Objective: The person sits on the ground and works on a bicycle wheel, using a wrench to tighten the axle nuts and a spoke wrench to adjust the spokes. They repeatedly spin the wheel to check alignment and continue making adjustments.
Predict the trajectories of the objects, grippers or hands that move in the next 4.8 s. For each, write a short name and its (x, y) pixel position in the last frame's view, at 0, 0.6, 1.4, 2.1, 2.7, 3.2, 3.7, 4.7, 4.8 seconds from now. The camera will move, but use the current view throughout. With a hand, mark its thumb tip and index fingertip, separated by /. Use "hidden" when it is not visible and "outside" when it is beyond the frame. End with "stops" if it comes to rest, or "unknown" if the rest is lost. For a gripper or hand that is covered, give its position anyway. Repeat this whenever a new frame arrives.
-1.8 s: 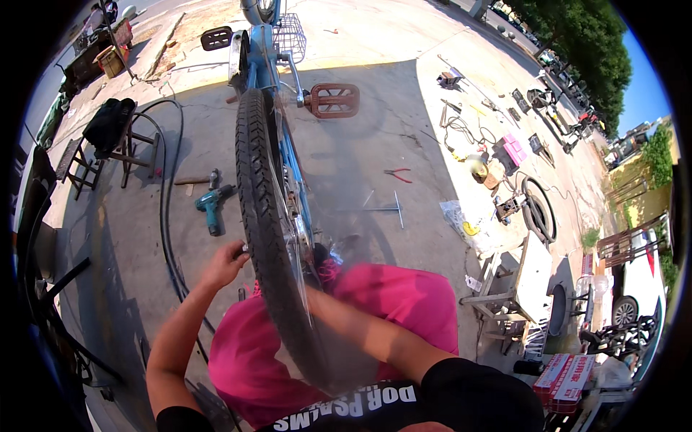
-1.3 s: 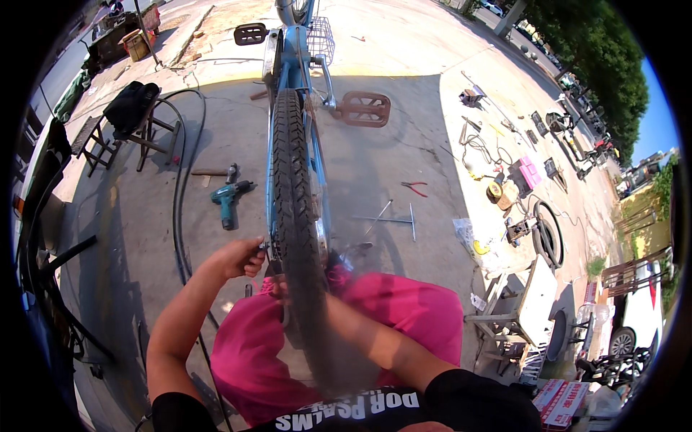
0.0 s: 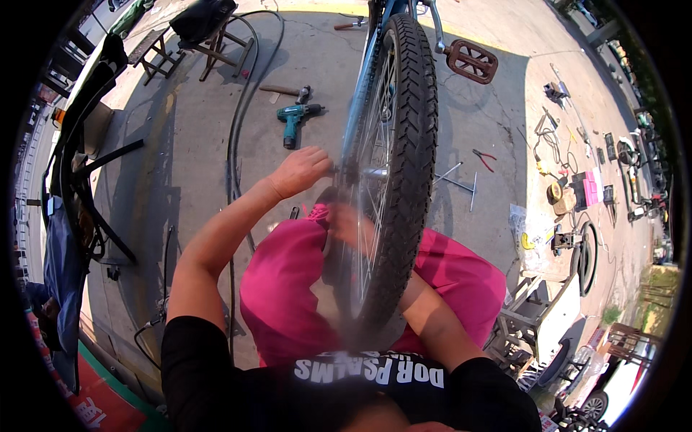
left hand: (330, 175)/(330, 165) (338, 169)/(331, 171) outside outside (316, 248)/(327, 243) (343, 198)/(349, 197) (333, 190)/(333, 199) (357, 208)/(371, 216) (357, 208)/(374, 215)
right hand: (345, 212)/(335, 206) (345, 214)/(335, 205) (402, 285)/(394, 280) (408, 319)/(399, 311) (415, 296)/(407, 294) (415, 251)/(408, 250) (410, 176)/(398, 170) (404, 170)/(399, 180) (405, 166)/(401, 181)

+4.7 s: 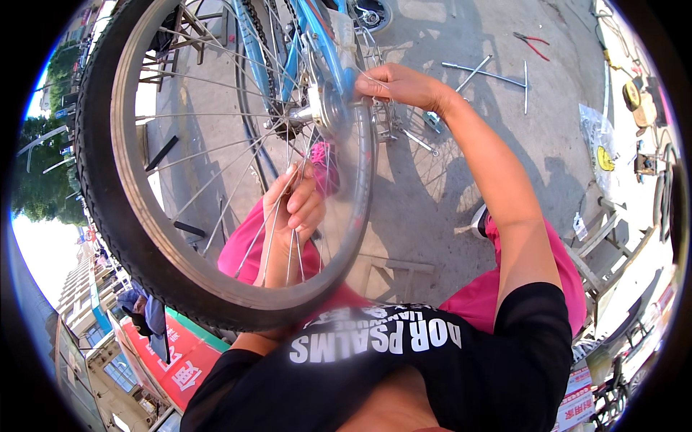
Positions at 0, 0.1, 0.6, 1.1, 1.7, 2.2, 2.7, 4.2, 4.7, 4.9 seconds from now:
chrome bicycle kickstand: (458, 90) (458, 90) (458, 90) (459, 90) (457, 107) (422, 179) (419, 180) (430, 160) (414, 186) (364, 208)
right hand: (355, 91)/(365, 102) (354, 86)/(367, 103) (355, 82)/(360, 98) (450, 104)/(445, 95) (454, 118)/(457, 108) (398, 134)/(393, 146) (406, 134)/(405, 145) (405, 134)/(399, 141) (380, 144)/(386, 151) (353, 143)/(354, 159)

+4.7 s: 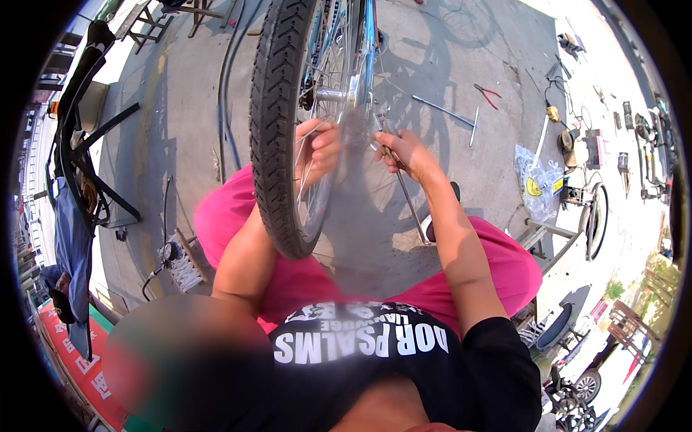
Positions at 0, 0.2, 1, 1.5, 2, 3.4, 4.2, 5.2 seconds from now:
chrome bicycle kickstand: (397, 173) (354, 184) (406, 157) (404, 161) (367, 183) (358, 179) (441, 146) (413, 138)
right hand: (377, 135)/(375, 144) (357, 129)/(350, 144) (385, 135)/(392, 151) (382, 134)/(379, 147) (366, 106)/(350, 124) (380, 136)/(367, 126) (408, 116)/(396, 116) (369, 101)/(373, 105)

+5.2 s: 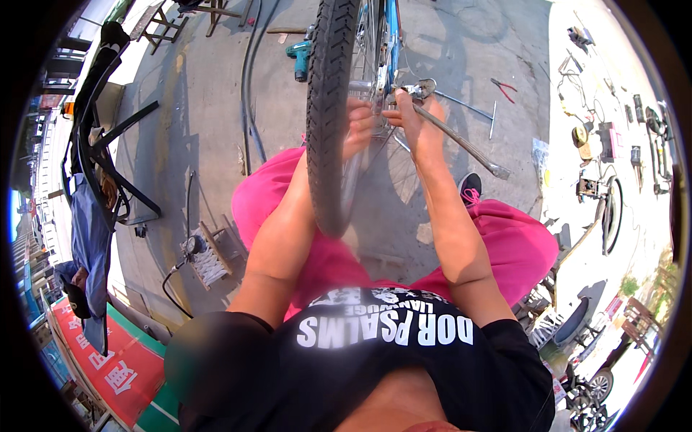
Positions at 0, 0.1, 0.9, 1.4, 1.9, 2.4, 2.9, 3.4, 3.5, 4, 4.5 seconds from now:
chrome bicycle kickstand: (441, 125) (436, 126) (353, 128) (357, 135) (356, 136) (356, 131) (354, 130) (355, 131) (356, 130) (350, 138) (354, 134)
chrome wire luggage rack: hidden hidden (418, 79) (418, 79) (418, 79) (418, 79) (418, 79) (408, 91) (406, 89) (397, 80) (392, 86)
left hand: (358, 101)/(355, 109) (356, 101)/(356, 108) (350, 94)/(349, 101) (346, 92)/(349, 97) (348, 89)/(348, 93) stops
right hand: (401, 91)/(403, 96) (399, 91)/(402, 96) (391, 113)/(399, 87) (404, 93)/(399, 85) (393, 99)/(394, 86) (385, 96)/(395, 90) (386, 98)/(397, 87) (413, 81)/(412, 67) (419, 67)/(419, 57) (409, 83)/(400, 83) (390, 91)/(378, 101)

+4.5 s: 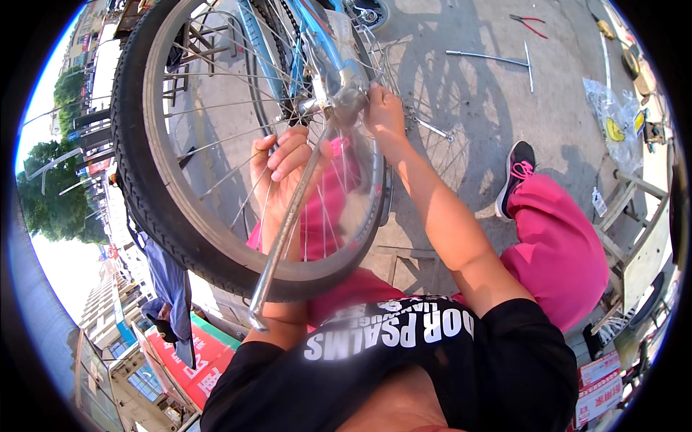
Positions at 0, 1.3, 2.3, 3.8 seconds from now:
chrome bicycle kickstand: (303, 186) (297, 181) (299, 172) (297, 181)
left hand: (275, 138)/(276, 145) (266, 142)/(270, 149) (261, 142)/(266, 152) (252, 155)/(264, 158)
right hand: (374, 84)/(366, 100) (420, 122)/(420, 118) (437, 142)/(434, 128) (412, 106)/(402, 103)

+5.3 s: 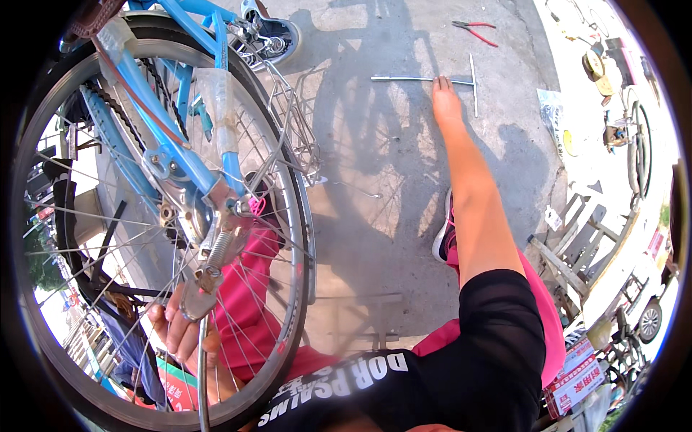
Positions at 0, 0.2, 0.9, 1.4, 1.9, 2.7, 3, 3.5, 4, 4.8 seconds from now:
chrome bicycle kickstand: (203, 319) (204, 320) (225, 326) (229, 319) (235, 313) (231, 309) (213, 314) (237, 315) (236, 321) (219, 323)
small steel axle nut: hidden hidden (283, 169) (265, 168) (271, 158) (267, 140) (254, 168) (267, 158) (263, 160) (251, 169)
left hand: (154, 308)/(165, 315) (153, 303)/(165, 313) (160, 282)/(171, 298) (163, 280)/(174, 294) (161, 278)/(173, 295) (161, 282)/(173, 294) (159, 293)/(171, 296) (164, 279)/(176, 291) (162, 283)/(173, 293) (160, 292)/(166, 290)
right hand: (439, 94)/(438, 78) (440, 113)/(440, 103) (288, 177)/(289, 166) (265, 173)/(269, 167) (265, 162)/(280, 159) (256, 148)/(279, 159) (248, 173)/(272, 176) (257, 167)/(277, 168) (256, 162)/(281, 168) (244, 180)/(265, 170)

